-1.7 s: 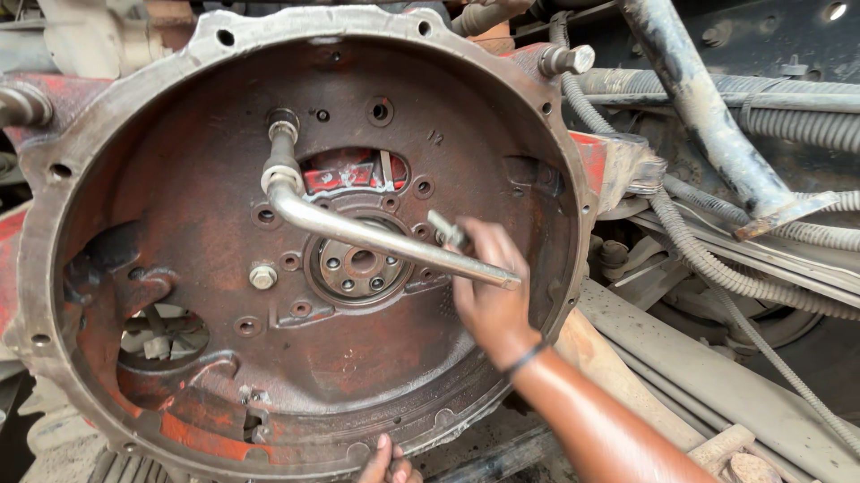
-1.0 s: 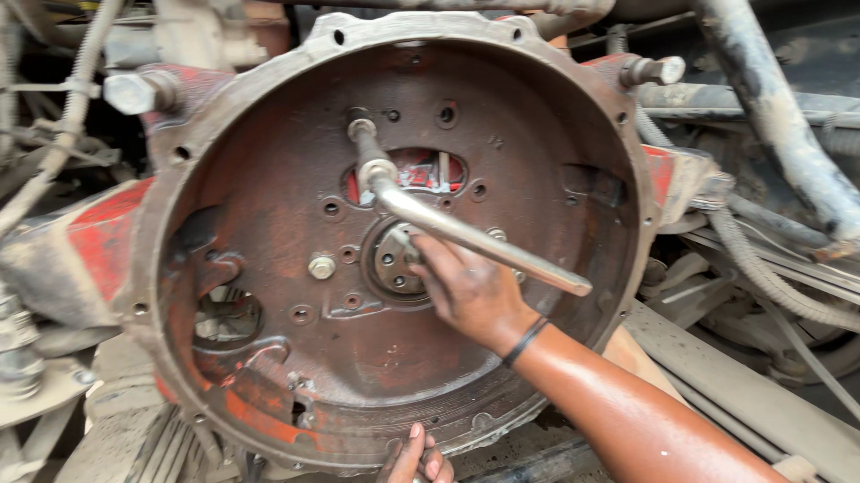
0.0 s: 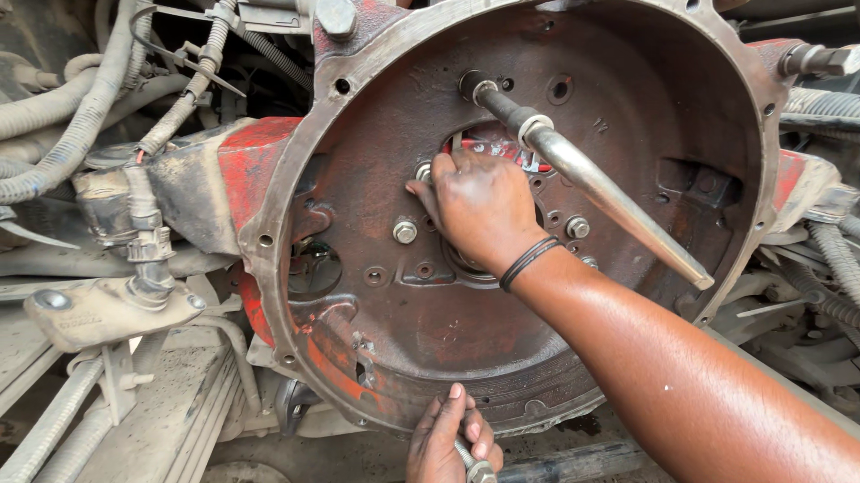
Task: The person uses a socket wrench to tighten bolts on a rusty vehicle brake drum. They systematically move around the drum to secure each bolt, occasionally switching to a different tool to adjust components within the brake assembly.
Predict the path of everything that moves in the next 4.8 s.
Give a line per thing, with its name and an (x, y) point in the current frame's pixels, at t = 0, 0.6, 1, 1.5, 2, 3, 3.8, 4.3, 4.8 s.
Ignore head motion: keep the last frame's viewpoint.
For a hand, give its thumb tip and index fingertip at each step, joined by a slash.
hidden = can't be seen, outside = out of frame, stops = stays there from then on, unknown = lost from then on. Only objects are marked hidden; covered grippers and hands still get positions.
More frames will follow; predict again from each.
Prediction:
silver hex flange bolt: (473, 464) (472, 469) (468, 466) (471, 470) (472, 464) (470, 463) (472, 461) (467, 458) (458, 449)
left hand: (453, 388)/(466, 403) (452, 387)/(463, 404) (449, 387)/(459, 402) (449, 388)/(460, 402) (450, 386)/(461, 400) (451, 386)/(459, 401) (450, 384)/(460, 398) (445, 383)/(453, 398) (424, 376)/(439, 387)
right hand: (412, 188)/(447, 183) (414, 176)/(444, 171) (412, 167)/(438, 177) (411, 172)/(433, 178) (412, 166)/(428, 171) (406, 167)/(435, 169) (409, 163)/(427, 163) (416, 179)/(433, 171) (469, 472)/(461, 409)

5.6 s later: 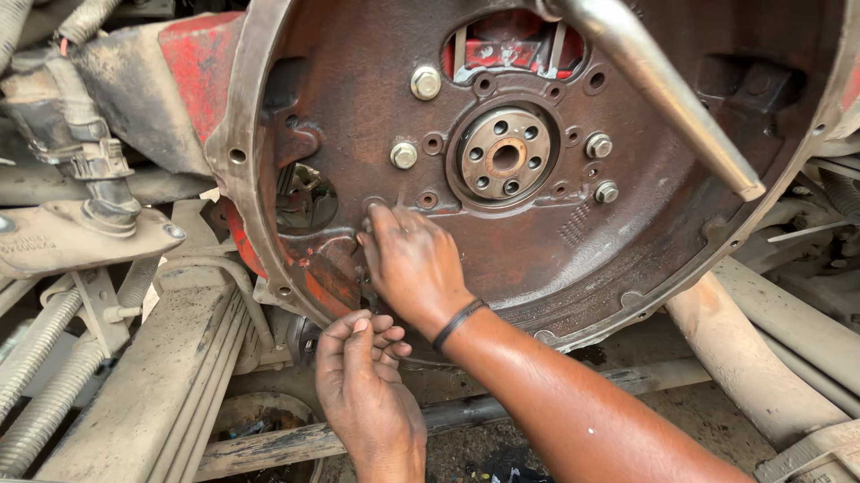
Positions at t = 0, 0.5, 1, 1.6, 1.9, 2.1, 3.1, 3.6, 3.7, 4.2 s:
left hand: (358, 323)/(365, 315) (355, 323)/(362, 316) (359, 324)/(368, 316) (363, 322)/(370, 317) (364, 325)/(370, 320) (364, 328)/(371, 321) (373, 337)/(373, 329) stops
right hand: (366, 234)/(377, 216) (356, 222)/(375, 215) (359, 217)/(377, 213) (359, 222)/(383, 221) (350, 221)/(379, 221) (352, 223)/(378, 224) (351, 231)/(371, 230) (354, 232)/(368, 227) (347, 226)/(367, 227) (347, 221)/(365, 221)

